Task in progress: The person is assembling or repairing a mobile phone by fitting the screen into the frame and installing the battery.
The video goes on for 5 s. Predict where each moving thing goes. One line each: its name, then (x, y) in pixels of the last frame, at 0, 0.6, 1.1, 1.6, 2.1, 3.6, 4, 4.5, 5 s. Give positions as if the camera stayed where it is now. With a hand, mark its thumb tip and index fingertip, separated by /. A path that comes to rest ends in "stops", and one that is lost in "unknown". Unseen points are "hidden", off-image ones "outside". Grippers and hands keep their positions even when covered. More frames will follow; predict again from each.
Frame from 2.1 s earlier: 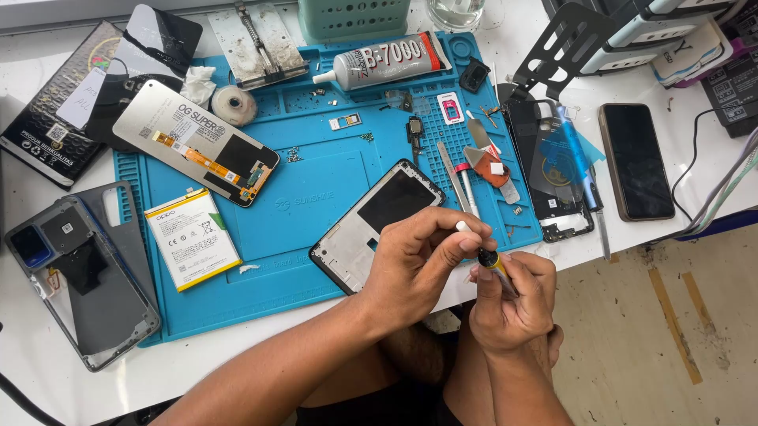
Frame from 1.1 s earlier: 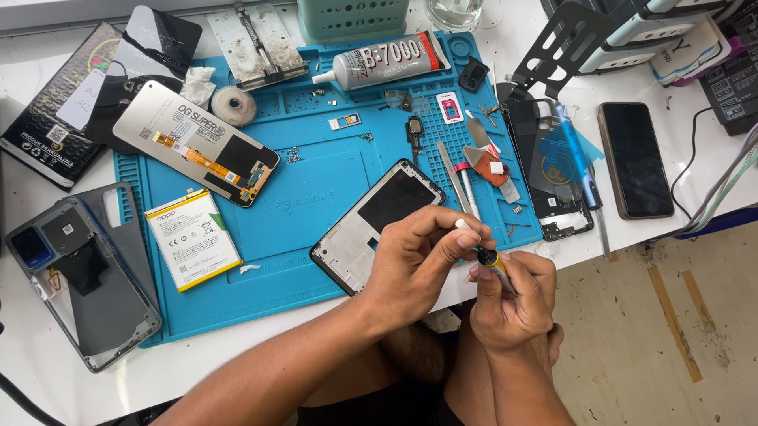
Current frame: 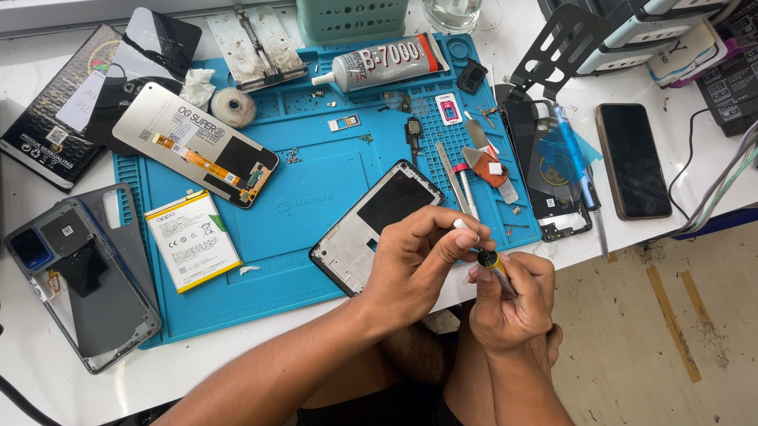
small yellow T-7000 glue tube: (501, 275) (501, 275) (503, 273) (501, 272) (502, 272) (503, 272) (503, 272) (504, 282) (500, 324)
white glue tube cap: (459, 225) (459, 225) (460, 230) (454, 229) (457, 236) (466, 232) (484, 243) (480, 268) (486, 278)
left hand: (468, 235)/(479, 231) (470, 234)/(481, 231) (474, 238)/(480, 235) (469, 239)/(475, 232) (477, 248)/(481, 234) (472, 237)/(483, 231) (486, 258)/(509, 227) (497, 284)/(512, 240) (492, 290)/(523, 272)
right hand: (486, 266)/(498, 257) (487, 267)/(498, 258) (492, 267)/(503, 257) (490, 261)/(499, 255) (490, 261)/(499, 255) (491, 267)/(497, 254) (487, 267)/(497, 250) (514, 283)/(510, 261) (512, 280)/(479, 314)

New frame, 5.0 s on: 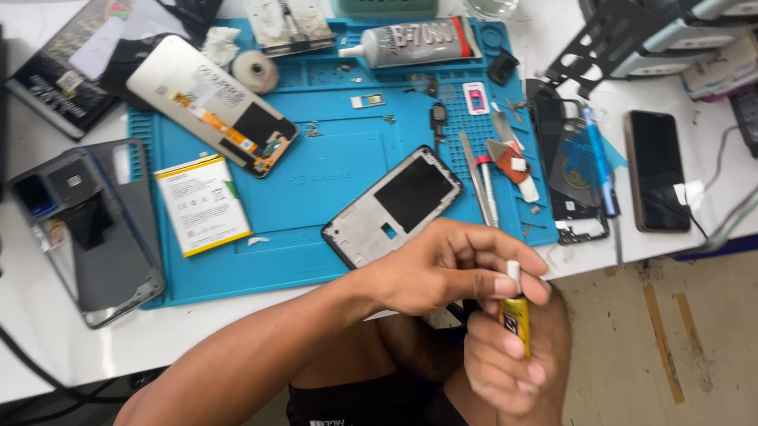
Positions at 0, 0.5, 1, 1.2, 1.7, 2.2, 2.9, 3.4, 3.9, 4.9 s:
small yellow T-7000 glue tube: (515, 322) (512, 314) (510, 313) (494, 308) (508, 165) (464, 75) stops
white glue tube cap: (513, 271) (505, 255) (500, 245) (500, 246) (501, 113) (443, 47) (420, 78) stops
silver and black phone frame: (392, 208) (392, 208) (392, 208) (392, 208) (392, 208) (392, 208) (392, 208) (392, 208) (393, 218) (416, 207)
left hand: (514, 285)/(547, 270) (507, 269)/(536, 252) (506, 258)/(530, 241) (506, 257)/(527, 244) (449, 143)/(465, 103) (349, 112)/(363, 99) (366, 131)/(361, 127) (409, 166)/(370, 173) (397, 158)/(361, 183) (385, 138)/(399, 171)
right hand: (528, 279)/(494, 309) (532, 326)/(512, 301) (537, 334)/(520, 291) (505, 319)/(504, 289) (521, 168)/(508, 152) (483, 75)/(473, 61) (475, 140)/(479, 113) (454, 356)/(444, 272) (445, 336)/(437, 258) (515, 296)/(454, 241)

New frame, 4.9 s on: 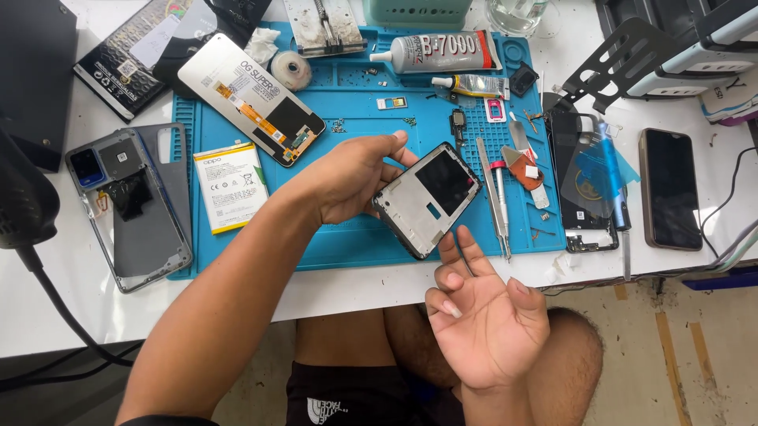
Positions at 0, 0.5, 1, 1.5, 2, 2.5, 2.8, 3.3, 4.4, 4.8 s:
silver and black phone frame: (426, 200) (436, 206) (447, 220) (453, 240) (435, 261) (429, 273) (427, 279) (400, 217) (46, 13) (98, 16)
phone screen with orange flex cable: (251, 98) (251, 98) (251, 98) (251, 98) (251, 98) (251, 98) (251, 98) (251, 98) (275, 138) (283, 152)
left hand: (402, 132)/(413, 164) (404, 169)/(416, 182) (418, 190)/(434, 196) (411, 220)/(411, 232) (368, 230)/(439, 214) (376, 257)/(443, 211) (386, 278)/(446, 221) (380, 206)/(436, 172) (27, 5)/outside (45, 17)/outside
right hand: (515, 283)/(460, 232) (502, 256)/(456, 229) (478, 246)/(468, 236) (480, 259)/(460, 248) (477, 273)/(449, 267) (474, 284)/(450, 282) (467, 270)/(444, 271) (478, 271)/(423, 256) (258, 118)/(283, 120) (274, 118)/(298, 118)

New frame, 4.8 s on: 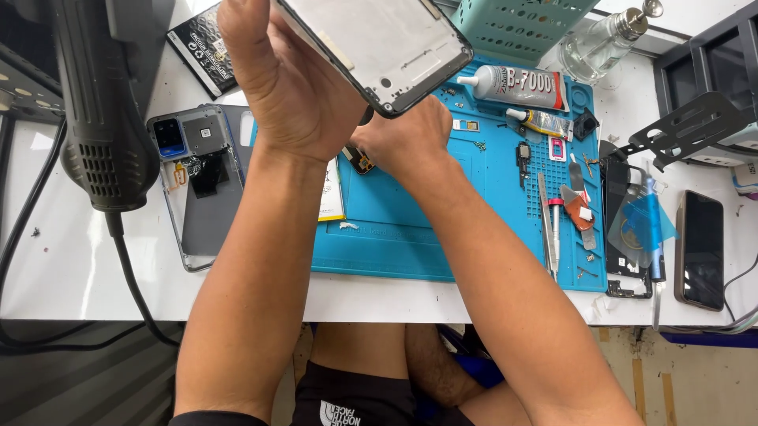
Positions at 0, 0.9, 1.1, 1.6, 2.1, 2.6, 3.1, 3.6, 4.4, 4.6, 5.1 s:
silver and black phone frame: (361, 24) (350, 24) (398, 40) (446, 80) (451, 84) (482, 119) (515, 161) (525, 176) (531, 190) (531, 193) (536, 202)
phone screen with orange flex cable: (359, 156) (444, 143) (492, 170) (583, 194) (597, 195) (627, 198) (634, 216) (578, 222) (559, 220) (570, 219) (579, 211)
left hand: (250, 3)/outside (220, 11)/outside (305, 25)/outside (417, 67)/(467, 33) (423, 79)/(469, 42) (476, 121)/(503, 88) (512, 174)/(532, 140) (522, 197)/(543, 146) (527, 211)/(546, 163) (527, 215)/(548, 165) (539, 217)/(546, 164)
right hand: (354, 122)/(380, 127) (459, 142)/(448, 159) (507, 168)/(487, 164) (612, 211)/(560, 168) (641, 211)/(575, 172) (636, 232)/(619, 174) (622, 255)/(619, 190) (569, 271)/(599, 188) (551, 260)/(579, 193) (562, 251)/(583, 193) (582, 240)/(576, 185)

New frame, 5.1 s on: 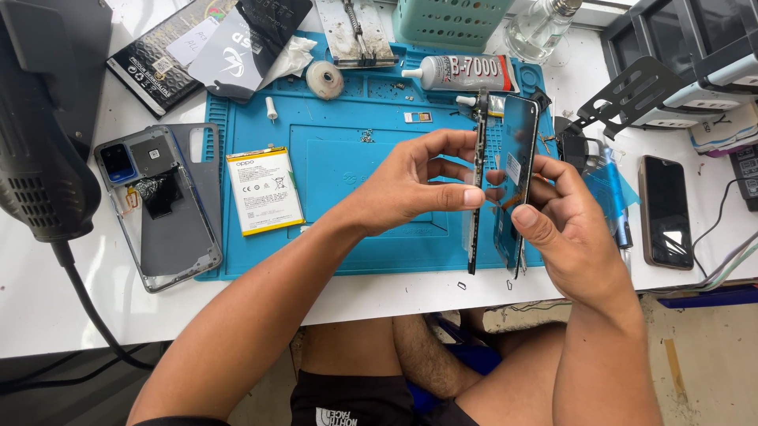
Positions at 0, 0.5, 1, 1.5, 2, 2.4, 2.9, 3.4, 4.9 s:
silver and black phone frame: (477, 181) (482, 182) (480, 181) (481, 179) (480, 179) (480, 179) (475, 178) (461, 172) (430, 252)
phone screen with orange flex cable: (518, 185) (505, 182) (502, 181) (495, 180) (497, 179) (498, 179) (510, 189) (539, 201) (576, 247)
left hand: (477, 195)/(485, 143) (481, 199)/(491, 141) (482, 197)/(493, 141) (483, 198)/(487, 139) (481, 195)/(488, 138) (481, 197)/(490, 141) (475, 191)/(479, 137) (467, 176)/(479, 141) (410, 208)/(461, 231)
right hand: (521, 213)/(516, 160) (505, 209)/(509, 157) (499, 214)/(510, 159) (487, 213)/(508, 161) (487, 209)/(510, 158) (489, 209)/(508, 158) (506, 219)/(517, 165) (544, 229)/(547, 174) (632, 247)/(596, 182)

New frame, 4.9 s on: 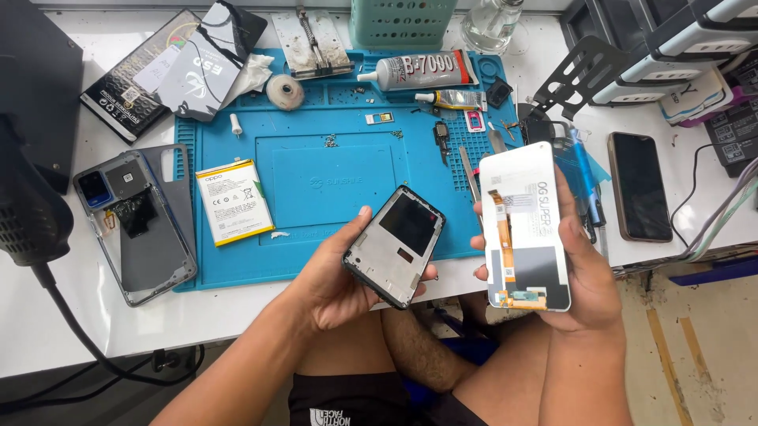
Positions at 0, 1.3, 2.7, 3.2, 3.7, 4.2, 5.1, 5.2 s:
silver and black phone frame: (394, 246) (376, 226) (377, 224) (379, 214) (385, 177) (387, 165) (406, 149) (406, 150)
phone screen with orange flex cable: (523, 227) (472, 166) (467, 112) (489, 101) (575, 96) (550, 169) stops
left hand: (369, 205)/(425, 224) (340, 215)/(378, 208) (351, 221)/(368, 205) (351, 206)/(357, 183) (352, 175)/(366, 151) (372, 214)/(381, 169) (407, 179)/(401, 137) (404, 181)/(397, 129)
right hand: (568, 221)/(540, 163) (526, 199)/(456, 154) (474, 128)/(492, 177) (496, 119)/(489, 141) (580, 104)/(584, 73) (565, 131)/(537, 125) (564, 142)/(514, 119) (567, 146)/(515, 121)

